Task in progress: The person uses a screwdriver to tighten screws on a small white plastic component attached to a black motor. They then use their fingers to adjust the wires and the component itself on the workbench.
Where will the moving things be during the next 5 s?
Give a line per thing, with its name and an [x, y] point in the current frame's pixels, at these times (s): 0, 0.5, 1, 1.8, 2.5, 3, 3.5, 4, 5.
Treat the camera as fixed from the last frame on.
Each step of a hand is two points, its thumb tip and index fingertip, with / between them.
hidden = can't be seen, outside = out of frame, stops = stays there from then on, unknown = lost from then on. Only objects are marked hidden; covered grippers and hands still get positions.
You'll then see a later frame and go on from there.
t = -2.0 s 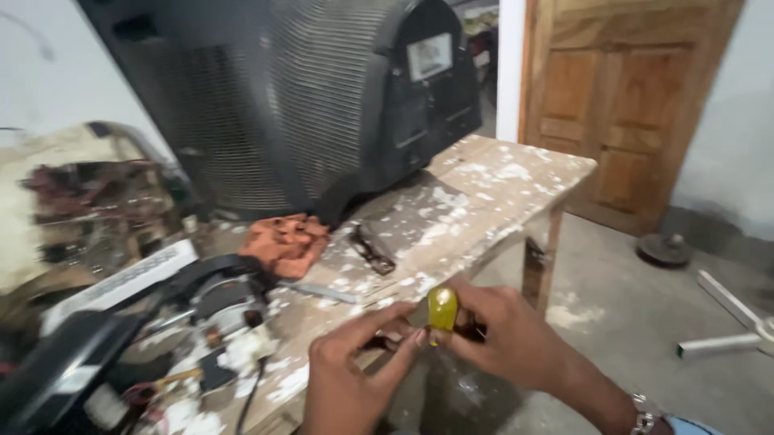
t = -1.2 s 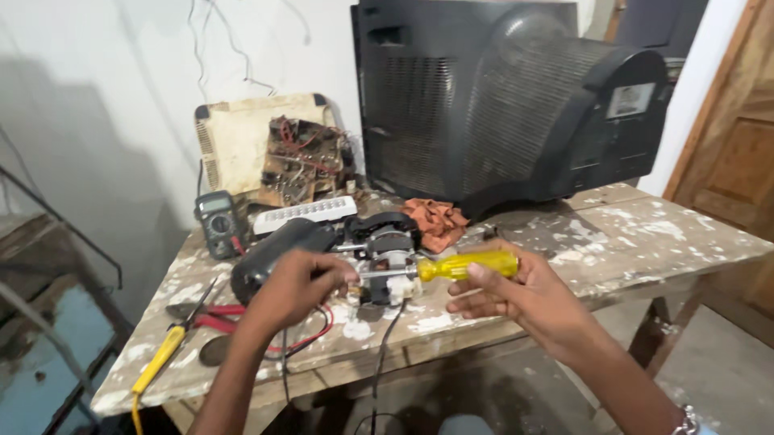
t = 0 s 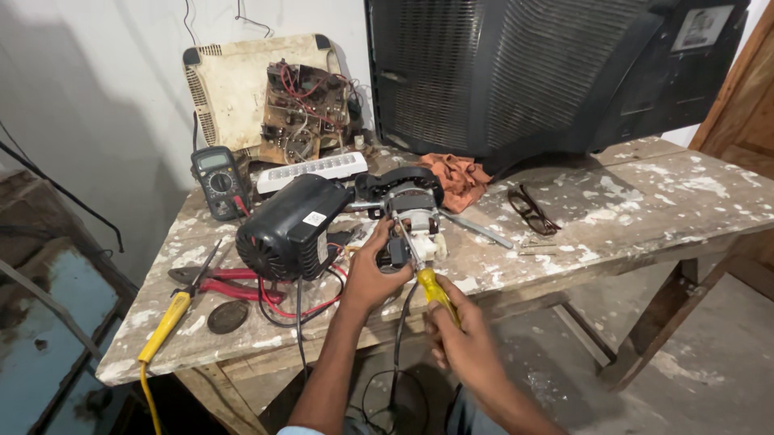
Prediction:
yellow-handled screwdriver: [428, 282] [425, 285] [427, 284] [422, 286] [419, 290] [423, 295] [421, 295] [420, 293] [418, 288]
left hand: [410, 266]/[400, 226] [411, 272]/[389, 221] [410, 270]/[393, 219] [424, 265]/[391, 217] [421, 267]/[391, 217] [426, 268]/[392, 218] stops
right hand: [432, 308]/[432, 275] [429, 312]/[429, 279] [429, 310]/[430, 276] [428, 304]/[422, 301] [418, 309]/[416, 300] [421, 310]/[418, 306] [418, 310]/[415, 307] [437, 294]/[408, 304] [420, 292]/[408, 308]

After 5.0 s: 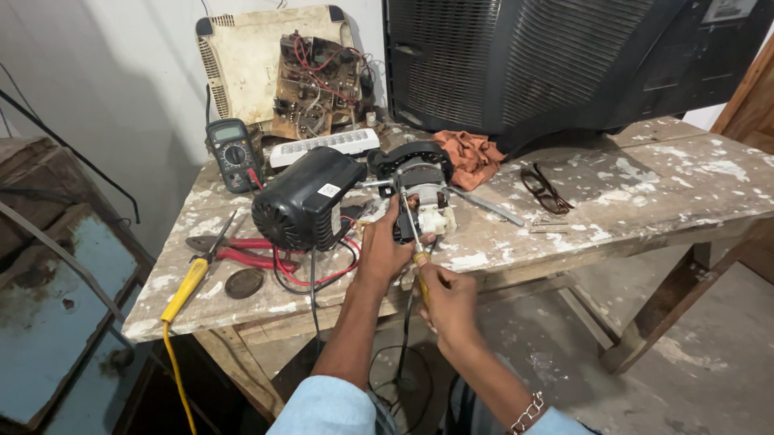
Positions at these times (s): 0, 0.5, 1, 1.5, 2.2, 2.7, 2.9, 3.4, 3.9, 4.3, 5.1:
yellow-handled screwdriver: [421, 257] [430, 259] [438, 248] [434, 252] [433, 255] [440, 251] [441, 249] [434, 255] stops
left hand: [432, 236]/[395, 193] [434, 239]/[402, 192] [425, 241]/[396, 195] [421, 238]/[394, 192] [425, 241]/[398, 192] [428, 241]/[398, 193] [428, 245]/[408, 199] [414, 247]/[422, 218] [414, 245]/[422, 215] [425, 236]/[417, 211] [415, 243]/[417, 212]
right hand: [422, 261]/[410, 276] [425, 268]/[437, 271] [452, 263]/[445, 249] [444, 255]/[424, 265] [433, 262]/[435, 264] [436, 260]/[451, 258] [446, 258]/[451, 247] [452, 266]/[433, 270] [438, 272]/[439, 259] [453, 271]/[443, 265] [446, 271]/[432, 273]

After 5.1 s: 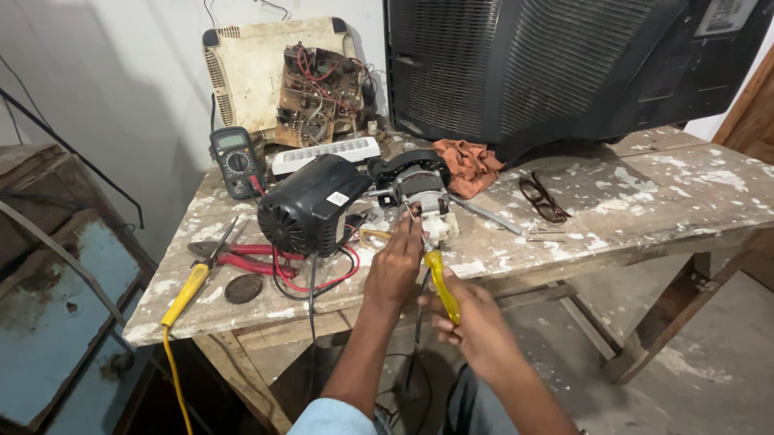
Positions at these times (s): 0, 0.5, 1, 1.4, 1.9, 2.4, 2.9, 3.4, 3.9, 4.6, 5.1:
left hand: [413, 248]/[414, 218] [422, 245]/[420, 220] [428, 247]/[428, 218] [419, 254]/[423, 221] [424, 256]/[422, 221] [418, 245]/[418, 220] [413, 255]/[418, 223] [410, 252]/[415, 219] [413, 249]/[417, 222] [427, 242]/[414, 220] [416, 247]/[413, 221]
right hand: [441, 275]/[428, 277] [433, 283]/[442, 271] [444, 278]/[441, 274] [432, 282]/[457, 255] [447, 291]/[455, 259] [447, 281]/[433, 290] [448, 283]/[431, 285] [431, 296]/[447, 259] [440, 293]/[430, 295] [435, 294]/[427, 280] [449, 284]/[437, 294]

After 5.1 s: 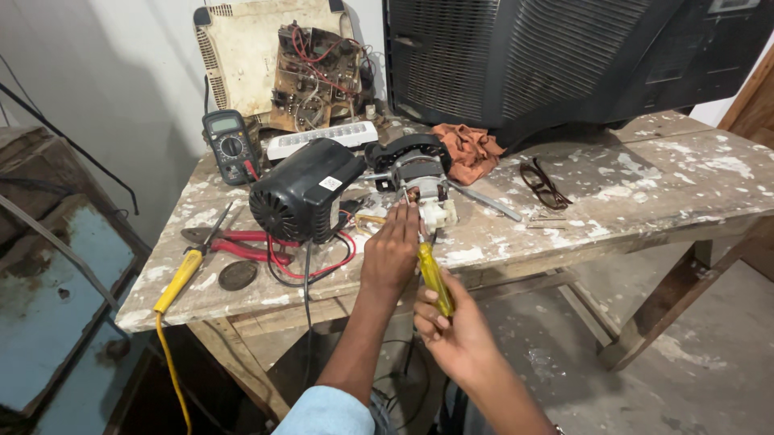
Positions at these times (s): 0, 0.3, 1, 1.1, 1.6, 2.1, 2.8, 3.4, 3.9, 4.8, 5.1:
right hand: [444, 267]/[432, 278] [429, 280]/[429, 261] [428, 272]/[440, 248] [425, 275]/[438, 253] [431, 271]/[445, 256] [435, 271]/[443, 261] [436, 268]/[438, 253] [432, 273]/[439, 262] [437, 271]/[440, 263] [454, 263]/[436, 274] [429, 272]/[446, 244]

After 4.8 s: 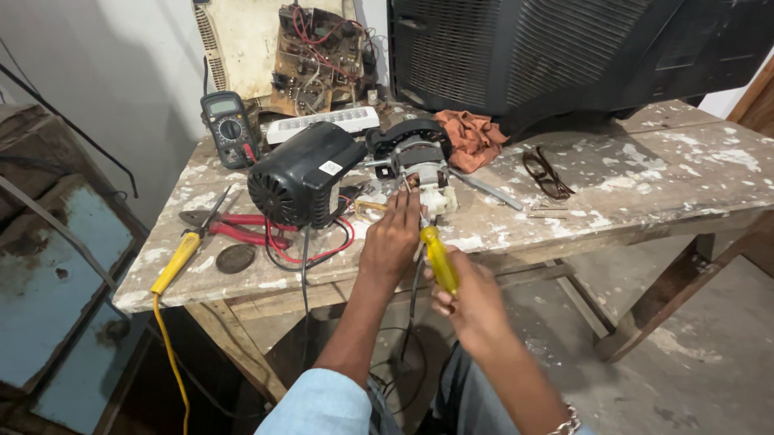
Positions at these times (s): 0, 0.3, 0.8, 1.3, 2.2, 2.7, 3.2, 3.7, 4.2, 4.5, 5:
yellow-handled screwdriver: [429, 237] [426, 238] [431, 239] [437, 235] [429, 237] [437, 236] [430, 240] [429, 238] [439, 249] [434, 246] [430, 244]
right hand: [449, 250]/[431, 261] [422, 258]/[440, 230] [429, 261]/[440, 244] [436, 257]/[438, 243] [451, 253]/[428, 255] [437, 266]/[447, 232] [443, 263]/[425, 268] [449, 256]/[425, 261] [454, 269]/[442, 280] [449, 262]/[442, 276] [443, 262]/[436, 273]

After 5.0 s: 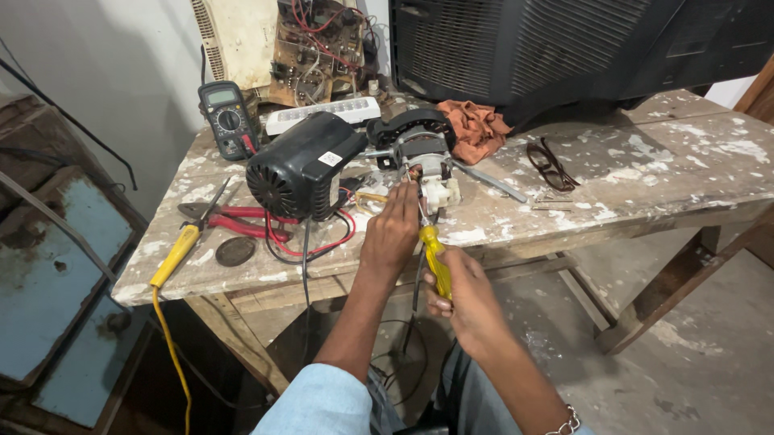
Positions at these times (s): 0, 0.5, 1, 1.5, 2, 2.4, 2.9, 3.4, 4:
yellow-handled screwdriver: [428, 236] [431, 237] [430, 236] [431, 235] [435, 227] [433, 234] [490, 161] [478, 145] [473, 148]
left hand: [409, 211]/[409, 183] [411, 211]/[413, 184] [411, 212]/[414, 184] [418, 212]/[417, 185] [414, 216]/[421, 183] [412, 212]/[416, 182] [410, 173]/[399, 176] stops
right hand: [441, 253]/[435, 265] [439, 257]/[431, 256] [433, 259]/[431, 250] [450, 249]/[433, 250] [440, 261]/[432, 246] [448, 245]/[434, 243] [476, 182]/[495, 172] [467, 165]/[480, 157] [464, 169]/[480, 162]

